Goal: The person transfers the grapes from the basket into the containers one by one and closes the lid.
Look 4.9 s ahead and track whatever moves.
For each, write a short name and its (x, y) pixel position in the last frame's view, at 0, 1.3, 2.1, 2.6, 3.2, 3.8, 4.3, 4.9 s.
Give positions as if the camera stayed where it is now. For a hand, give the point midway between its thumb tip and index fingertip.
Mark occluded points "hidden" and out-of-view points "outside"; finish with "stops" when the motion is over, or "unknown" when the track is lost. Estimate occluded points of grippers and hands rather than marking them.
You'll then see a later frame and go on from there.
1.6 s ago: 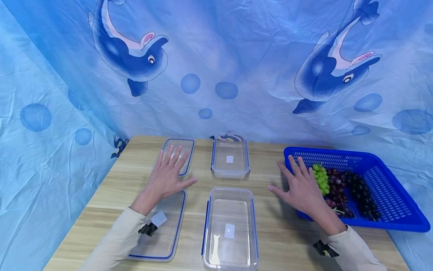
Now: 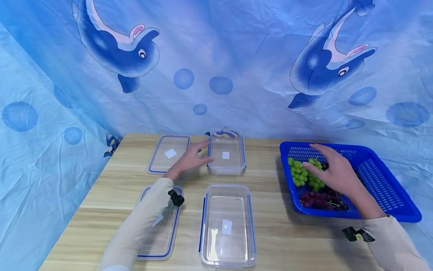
bunch of green grapes: (297, 172) (297, 172) (298, 170) (298, 171) (300, 161) (292, 140) (265, 129) (235, 129)
right hand: (305, 156) (296, 163) (291, 169) (291, 171) (298, 160) (291, 137) (262, 125) (232, 126)

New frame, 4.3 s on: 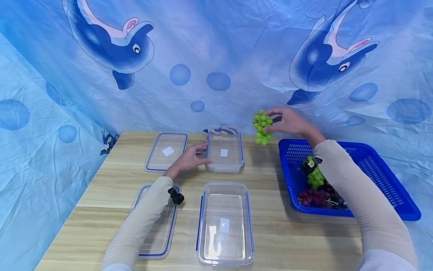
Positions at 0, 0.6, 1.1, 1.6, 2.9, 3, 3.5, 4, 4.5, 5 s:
bunch of green grapes: (262, 127) (232, 127) (219, 134) (217, 140) stops
right hand: (260, 123) (230, 123) (215, 130) (213, 135) (220, 121) (223, 118) (258, 117) (296, 133) (313, 147) (314, 156)

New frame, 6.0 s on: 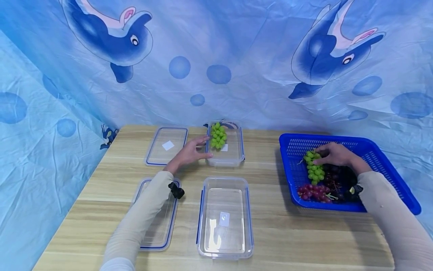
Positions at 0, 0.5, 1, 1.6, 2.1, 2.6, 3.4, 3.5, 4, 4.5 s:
bunch of green grapes: (315, 167) (314, 162) (311, 153) (306, 137) (282, 124) (248, 121) (231, 133) (232, 134) (231, 137) (231, 139)
right hand: (311, 159) (313, 155) (317, 147) (315, 128) (289, 114) (250, 109) (230, 122) (229, 123) (227, 126) (227, 128)

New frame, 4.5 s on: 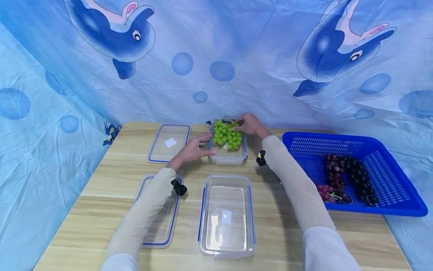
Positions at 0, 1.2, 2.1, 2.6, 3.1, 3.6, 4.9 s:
right hand: (230, 126) (236, 111) (287, 131) (305, 159) (312, 178) (316, 188) (322, 187)

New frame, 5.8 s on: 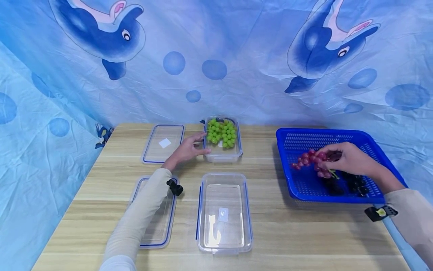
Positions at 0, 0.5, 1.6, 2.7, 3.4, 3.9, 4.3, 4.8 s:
bunch of red grapes: (313, 161) (292, 141) (227, 127) (220, 147) stops
left hand: (204, 142) (204, 142) (204, 142) (204, 142) (204, 141) (204, 141) (191, 130) (155, 121)
right hand: (317, 163) (294, 142) (226, 127) (214, 147) (218, 149) (219, 141) (214, 131) (192, 119)

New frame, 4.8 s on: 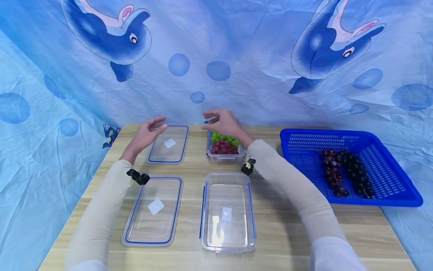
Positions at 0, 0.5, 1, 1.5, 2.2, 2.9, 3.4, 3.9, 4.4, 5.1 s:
small clear lid with blue seal: (169, 143) (169, 143) (169, 143) (169, 143) (168, 137) (199, 123) (221, 114) (226, 103) (227, 105) (228, 118)
left hand: (160, 121) (148, 126) (148, 131) (148, 136) (146, 131) (173, 121) (196, 117) (203, 105) (204, 112) (204, 113)
right hand: (197, 120) (180, 123) (178, 132) (180, 137) (184, 134) (213, 121) (235, 111) (241, 103) (242, 102) (247, 111)

